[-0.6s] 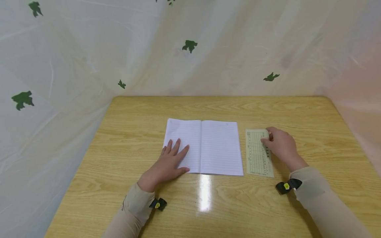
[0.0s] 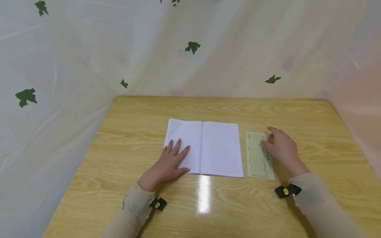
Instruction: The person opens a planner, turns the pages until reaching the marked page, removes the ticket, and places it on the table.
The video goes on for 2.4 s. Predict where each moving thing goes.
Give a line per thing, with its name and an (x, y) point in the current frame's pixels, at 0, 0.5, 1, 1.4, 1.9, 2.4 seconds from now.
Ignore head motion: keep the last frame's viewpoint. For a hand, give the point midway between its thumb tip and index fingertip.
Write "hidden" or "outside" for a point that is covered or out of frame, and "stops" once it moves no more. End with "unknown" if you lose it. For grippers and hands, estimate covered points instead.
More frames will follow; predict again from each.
white lined planner notebook: (203, 148) (204, 147) (205, 147) (208, 146) (220, 147) (223, 150)
right hand: (265, 135) (253, 140) (251, 142) (254, 143) (258, 144) (260, 145)

